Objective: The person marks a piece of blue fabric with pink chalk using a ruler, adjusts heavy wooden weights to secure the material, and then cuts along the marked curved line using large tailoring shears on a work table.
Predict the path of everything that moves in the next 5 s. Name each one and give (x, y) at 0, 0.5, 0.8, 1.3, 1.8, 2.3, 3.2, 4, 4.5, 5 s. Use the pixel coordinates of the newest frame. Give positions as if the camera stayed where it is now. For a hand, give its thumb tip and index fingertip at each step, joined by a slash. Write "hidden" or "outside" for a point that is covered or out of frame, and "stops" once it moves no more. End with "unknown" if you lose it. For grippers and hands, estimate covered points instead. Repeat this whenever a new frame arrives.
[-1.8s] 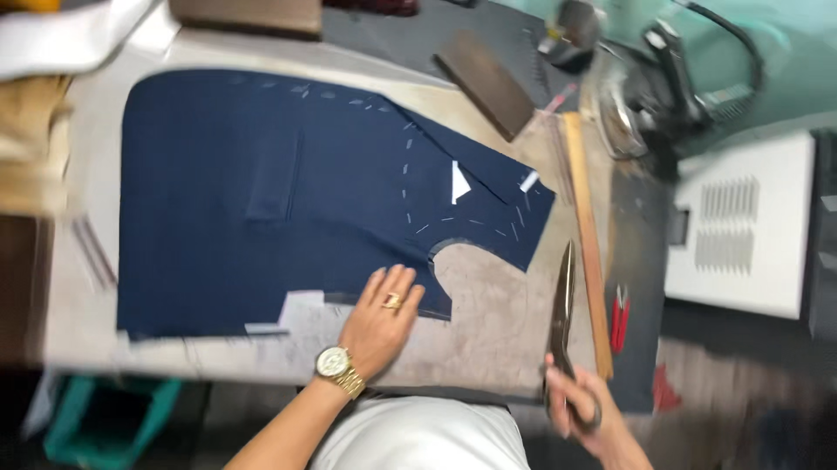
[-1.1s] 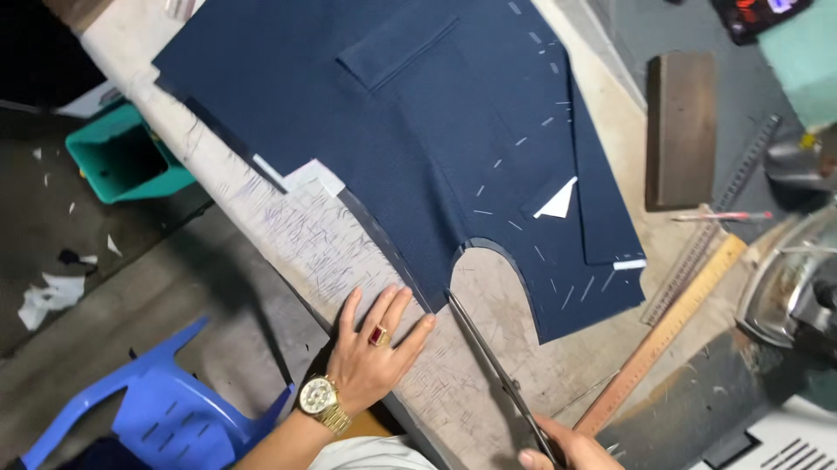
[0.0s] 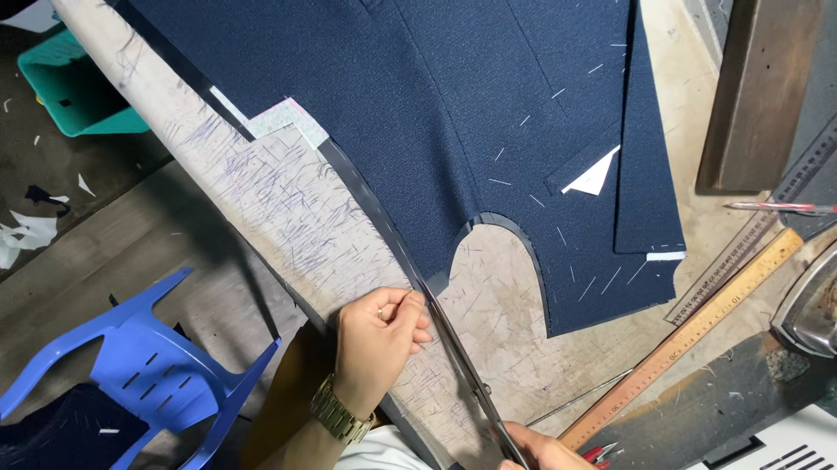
large tailoring shears: (479, 388) (471, 382) (467, 379) (467, 378) (462, 368) (462, 365) (456, 345) (451, 331) (442, 320) (433, 306)
left hand: (419, 295)/(424, 305) (418, 296)/(424, 306) (417, 296)/(423, 307) (417, 298)/(423, 308) (417, 299)/(424, 311) (417, 300)/(425, 309) (416, 301)/(424, 312) (372, 277)/(379, 276) (375, 229)/(384, 242) (374, 228)/(384, 243)
right hand: (496, 461)/(483, 438) (486, 457)/(472, 427) (478, 453)/(461, 421) (477, 452)/(461, 434) (473, 439)/(466, 430) (474, 438)/(478, 436) (472, 417)/(460, 394) (466, 402)/(459, 391) (457, 389)/(447, 389) (441, 376)/(432, 363)

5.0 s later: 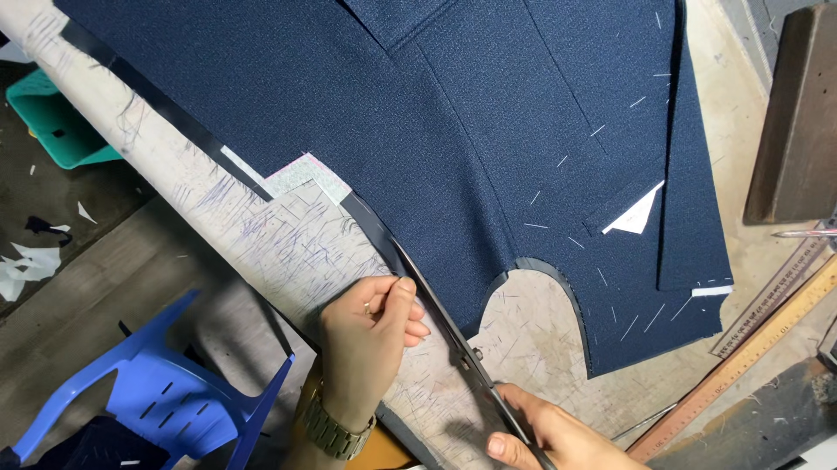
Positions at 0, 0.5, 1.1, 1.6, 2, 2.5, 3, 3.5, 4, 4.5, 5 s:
large tailoring shears: (471, 356) (468, 355) (471, 356) (466, 342) (466, 340) (454, 322) (457, 322) (443, 301) (447, 299) (435, 281) (438, 282)
right hand: (490, 442)/(473, 416) (487, 443)/(472, 415) (487, 439)/(481, 418) (483, 427)/(474, 405) (478, 422)/(482, 403) (469, 404)/(466, 387) (474, 401)/(481, 390) (464, 381)/(470, 371) (466, 377)/(472, 366) (455, 355)/(447, 332) (455, 356)/(450, 334)

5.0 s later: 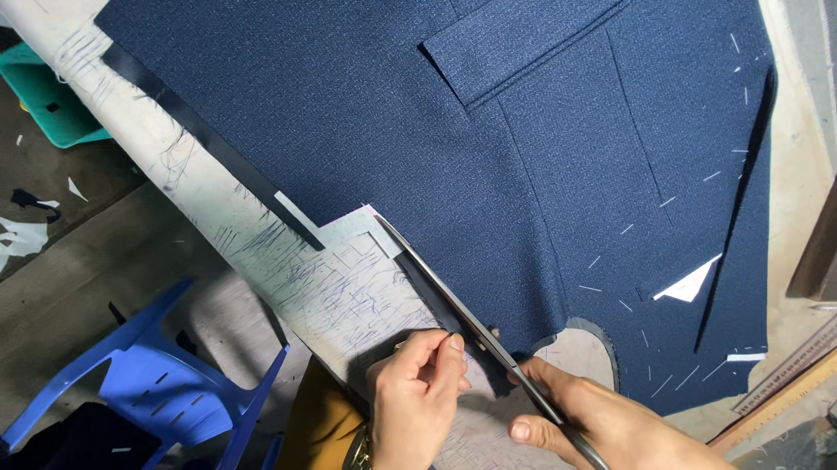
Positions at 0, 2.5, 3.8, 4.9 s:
large tailoring shears: (488, 337) (181, 363) (156, 294) (164, 287)
left hand: (455, 342)/(459, 350) (233, 124)/(259, 136) (238, 126)/(252, 145) (238, 124)/(254, 144)
right hand: (513, 427)/(496, 389) (49, 428)/(112, 368) (34, 304)/(87, 294) (35, 296)/(63, 300)

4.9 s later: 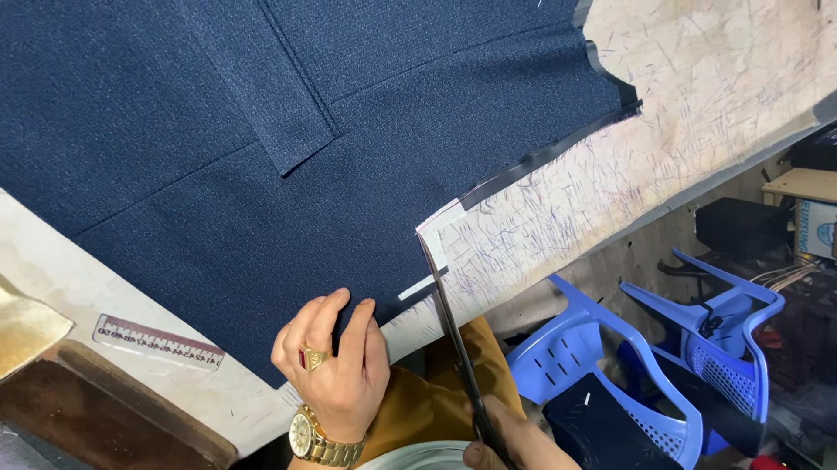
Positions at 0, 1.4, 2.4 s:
large tailoring shears: (466, 368) (468, 371) (512, 382)
left hand: (358, 314)/(372, 304) (358, 314)/(369, 305) (425, 324)/(429, 305)
right hand: (458, 439)/(463, 423) (478, 448)/(460, 422) (522, 409)/(522, 426)

